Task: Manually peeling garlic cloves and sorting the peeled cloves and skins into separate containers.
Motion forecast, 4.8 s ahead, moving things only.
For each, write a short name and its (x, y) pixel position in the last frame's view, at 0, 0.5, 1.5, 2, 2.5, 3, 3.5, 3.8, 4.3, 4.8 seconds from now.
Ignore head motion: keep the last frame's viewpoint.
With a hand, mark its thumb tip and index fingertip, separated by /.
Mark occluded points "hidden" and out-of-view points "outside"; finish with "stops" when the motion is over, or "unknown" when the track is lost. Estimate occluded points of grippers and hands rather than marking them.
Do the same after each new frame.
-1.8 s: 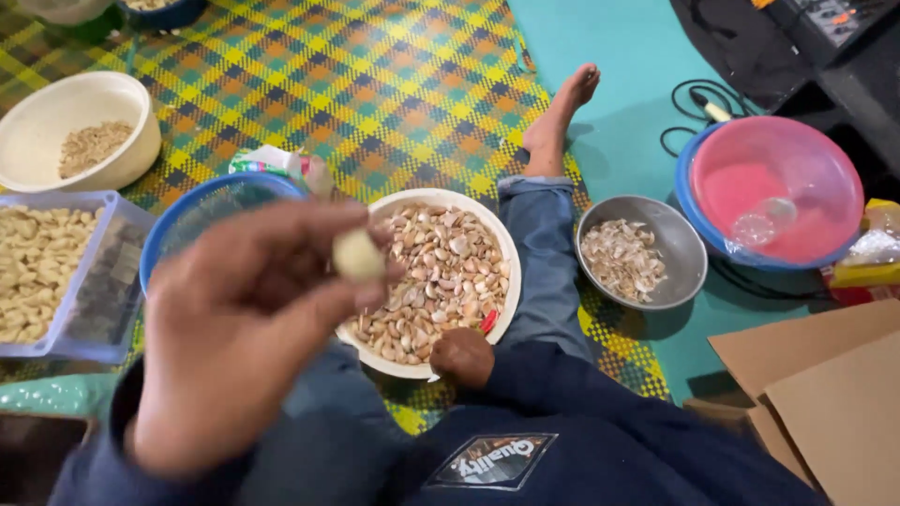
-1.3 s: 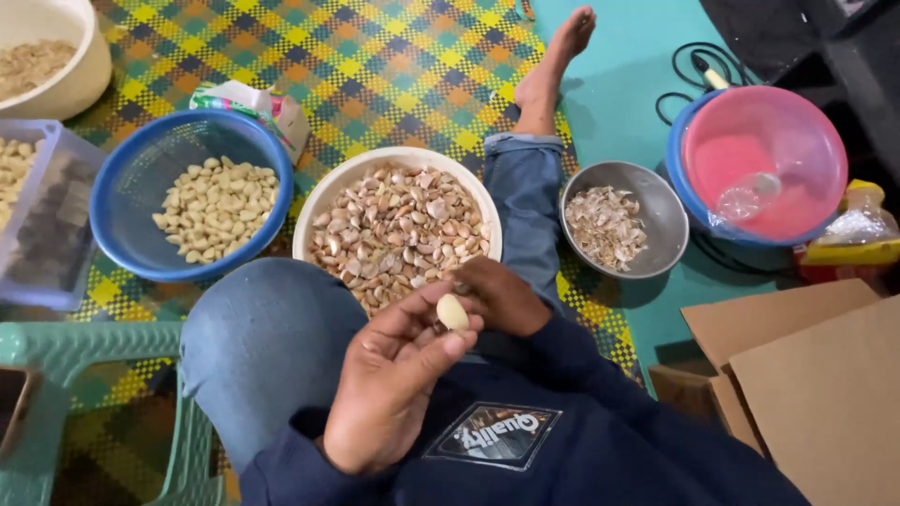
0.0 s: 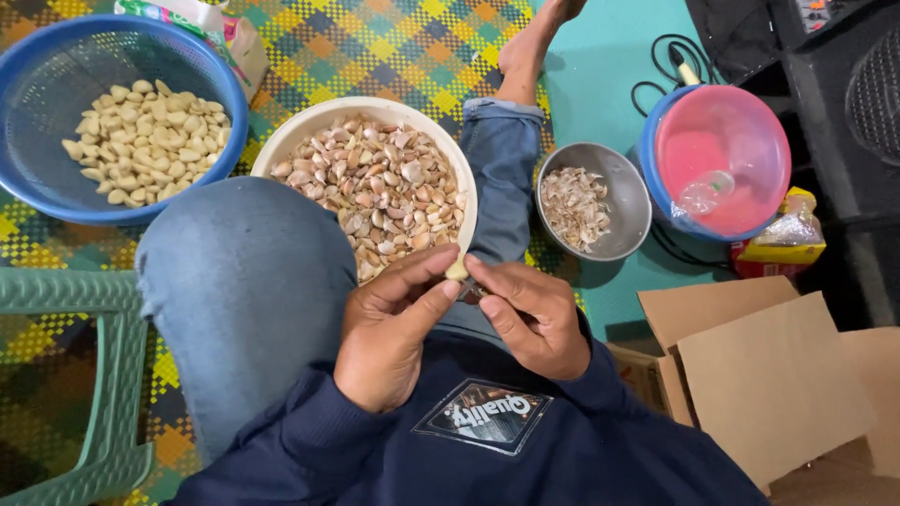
peeled pale garlic clove: (456, 268) (466, 261) (462, 271) (471, 272) (468, 282) (465, 282) (466, 283) (467, 283) (459, 275) (468, 283)
small paring knife: (478, 291) (502, 298) (500, 299) (504, 301) (499, 316) (501, 312) (502, 312) (503, 305) (506, 294) (508, 283)
left hand: (454, 289)/(451, 254) (467, 287)/(459, 261) (468, 296)/(454, 256) (465, 295)/(461, 255) (468, 298)/(469, 263) (462, 296)/(455, 267) (461, 296)/(455, 272) (461, 296)/(453, 274) (459, 289)/(447, 270) (470, 296)/(463, 267)
right hand: (485, 303)/(472, 260) (497, 305)/(483, 264) (499, 308)/(487, 265) (504, 312)/(487, 271) (503, 324)/(484, 280) (502, 320)/(490, 280) (500, 314)/(493, 277) (498, 312)/(492, 276) (490, 303)/(482, 272) (513, 290)/(504, 260)

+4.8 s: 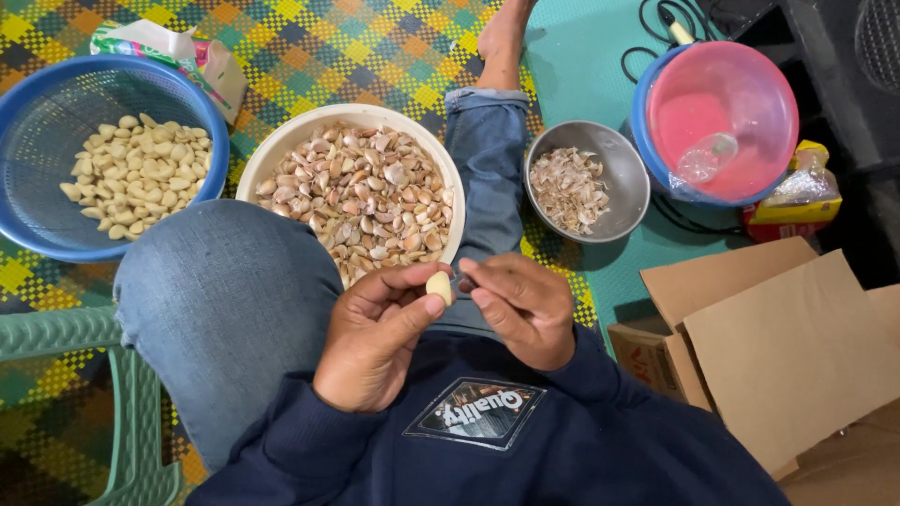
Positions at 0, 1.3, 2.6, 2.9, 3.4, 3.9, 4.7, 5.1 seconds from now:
small paring knife: (471, 287) (471, 309) hidden (471, 287) (469, 301) (473, 290) (481, 273) (460, 309)
left hand: (440, 301)/(432, 272) (439, 304)/(424, 277) (440, 303)/(432, 267) (439, 303)/(427, 266) (428, 290)/(426, 261) (428, 288)/(425, 260) (456, 312)/(437, 262) (452, 311)/(434, 261)
right hand: (478, 292)/(464, 264) (459, 316)/(451, 282) (464, 306)/(455, 281) (481, 303)/(469, 279) (474, 307)/(459, 274) (466, 306)/(452, 279) (489, 282)/(476, 254) (466, 314)/(453, 288)

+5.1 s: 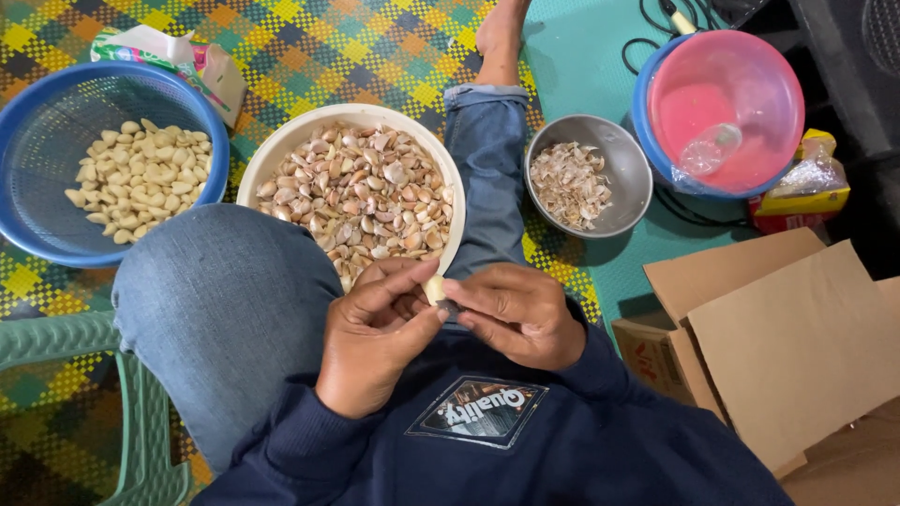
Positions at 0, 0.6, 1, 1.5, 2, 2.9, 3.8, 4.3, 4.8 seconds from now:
peeled pale garlic clove: (435, 290) (429, 287) (429, 287) (435, 292) (434, 290) (434, 284) (436, 290) (401, 294) (352, 311)
small paring knife: (454, 309) (448, 310) (447, 305) (460, 289) (458, 308) (458, 298) (454, 299) (606, 195) (576, 170)
left hand: (447, 311)/(428, 261) (437, 307)/(428, 264) (442, 307)/(428, 265) (445, 311)/(435, 270) (446, 318)/(417, 250) (441, 307)/(431, 262) (447, 306)/(439, 272) (408, 311)/(400, 273) (354, 333)/(331, 284)
right hand: (461, 314)/(446, 288) (455, 318)/(443, 285) (458, 311)/(444, 284) (470, 295)/(455, 272) (463, 318)/(449, 284) (466, 304)/(452, 280) (458, 308)/(445, 277) (593, 177)/(599, 148) (555, 155)/(569, 120)

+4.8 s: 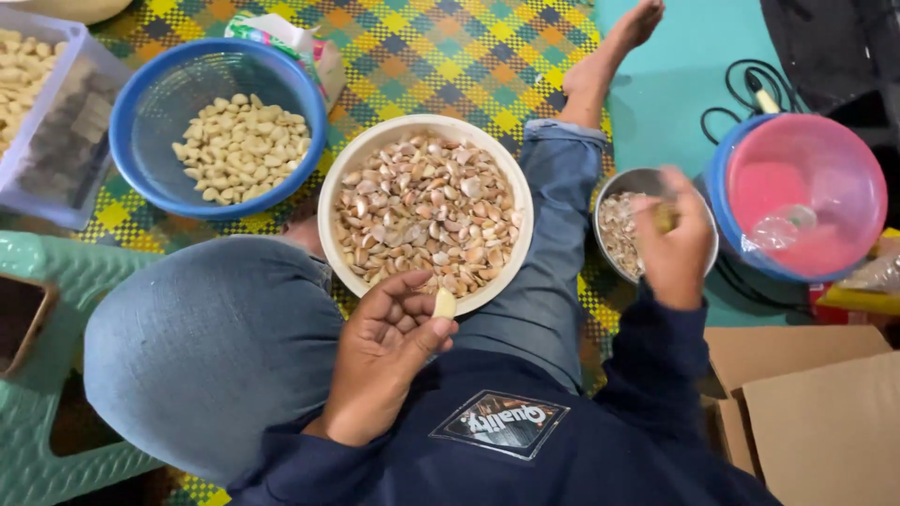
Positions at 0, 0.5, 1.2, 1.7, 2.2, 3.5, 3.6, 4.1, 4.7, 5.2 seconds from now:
peeled pale garlic clove: (444, 304) (428, 322) (219, 76) hidden hidden hidden hidden hidden hidden hidden
small paring knife: (664, 218) (465, 315) hidden hidden hidden hidden hidden hidden (548, 261) (590, 279)
left hand: (446, 324)/(428, 275) (429, 333)/(410, 270) (462, 376)/(462, 310) (463, 378)/(469, 325) (515, 385)/(526, 347) (515, 392)/(529, 356) (516, 392)/(528, 356) (516, 392)/(528, 356) (475, 291)/(471, 258) (502, 280)/(498, 249)
right hand: (646, 199)/(666, 170) (438, 344)/(410, 312) (278, 93)/(256, 29) (432, 179)/(446, 180) (479, 158)/(481, 155) (479, 168)/(466, 152) (479, 162)/(478, 160) (470, 174)/(468, 157) (510, 274)/(499, 242) (547, 272)/(531, 241)

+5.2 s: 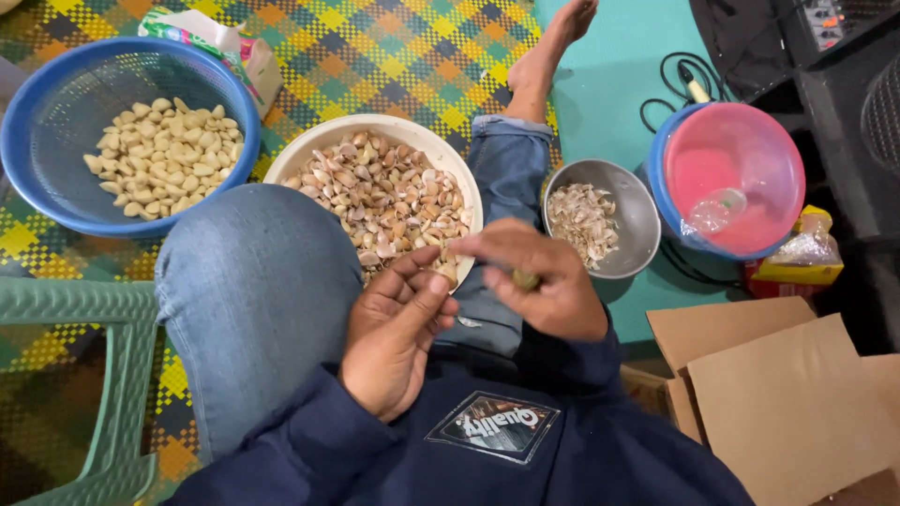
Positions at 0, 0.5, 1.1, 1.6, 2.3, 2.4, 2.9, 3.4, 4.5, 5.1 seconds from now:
garlic clove with tan skin: (444, 273) (412, 288) (403, 297) (409, 306) (413, 310) (413, 312) (409, 311) (408, 307) (423, 301) (417, 300)
small paring knife: (523, 280) (455, 216) (446, 268) (430, 319) (438, 329) (439, 329) (432, 328) (427, 316) (435, 296) (440, 258)
left hand: (440, 285)/(437, 253) (407, 298)/(412, 271) (399, 308)/(397, 285) (401, 307)/(401, 274) (422, 327)/(398, 301) (421, 323)/(405, 306) (415, 321)/(397, 312) (407, 313)/(395, 309) (419, 309)/(410, 306) (419, 307)/(409, 294)
right hand: (481, 275)/(462, 245) (431, 216)/(425, 172) (456, 257)/(418, 221) (442, 325)/(414, 298) (446, 336)/(416, 293) (443, 335)/(417, 292) (440, 336)/(413, 294) (430, 323)/(406, 288) (438, 304)/(416, 281) (453, 253)/(433, 239)

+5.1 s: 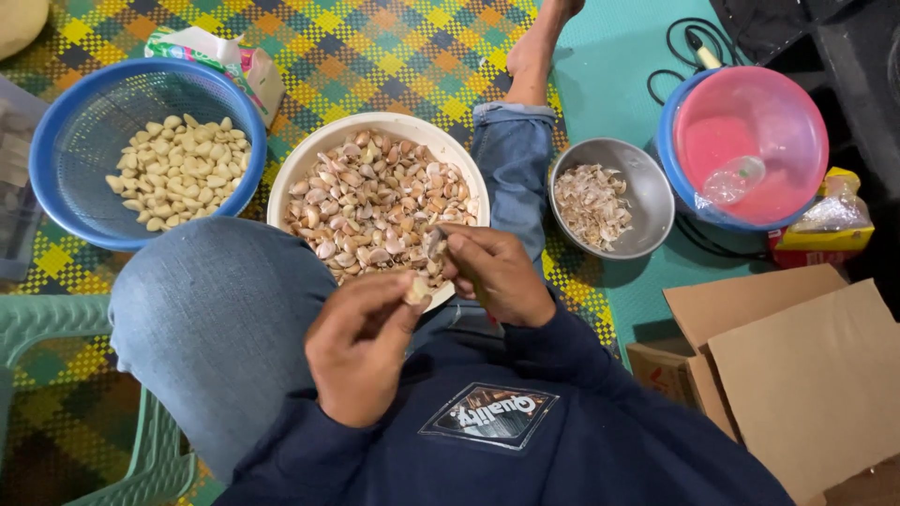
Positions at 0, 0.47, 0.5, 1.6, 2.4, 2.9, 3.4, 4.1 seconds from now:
garlic clove with tan skin: (416, 290) (421, 279) (421, 281) (426, 288) (429, 285) (430, 291) (429, 293) (441, 290)
small paring knife: (442, 249) (446, 290) (446, 293) (437, 281) (446, 270) (448, 300) (441, 295) (458, 289)
left hand: (419, 297)/(408, 284) (427, 303)/(414, 261) (431, 305)/(414, 261) (426, 301)/(414, 285) (430, 300)/(416, 258) (424, 299)/(422, 279) (424, 300)/(419, 285) (428, 302)/(431, 281)
right hand: (453, 242)/(434, 230) (449, 289)/(435, 255) (447, 292)/(433, 258) (441, 291)/(428, 271) (457, 279)/(444, 255) (452, 309)/(434, 275) (444, 305)/(429, 278) (460, 290)/(446, 277)

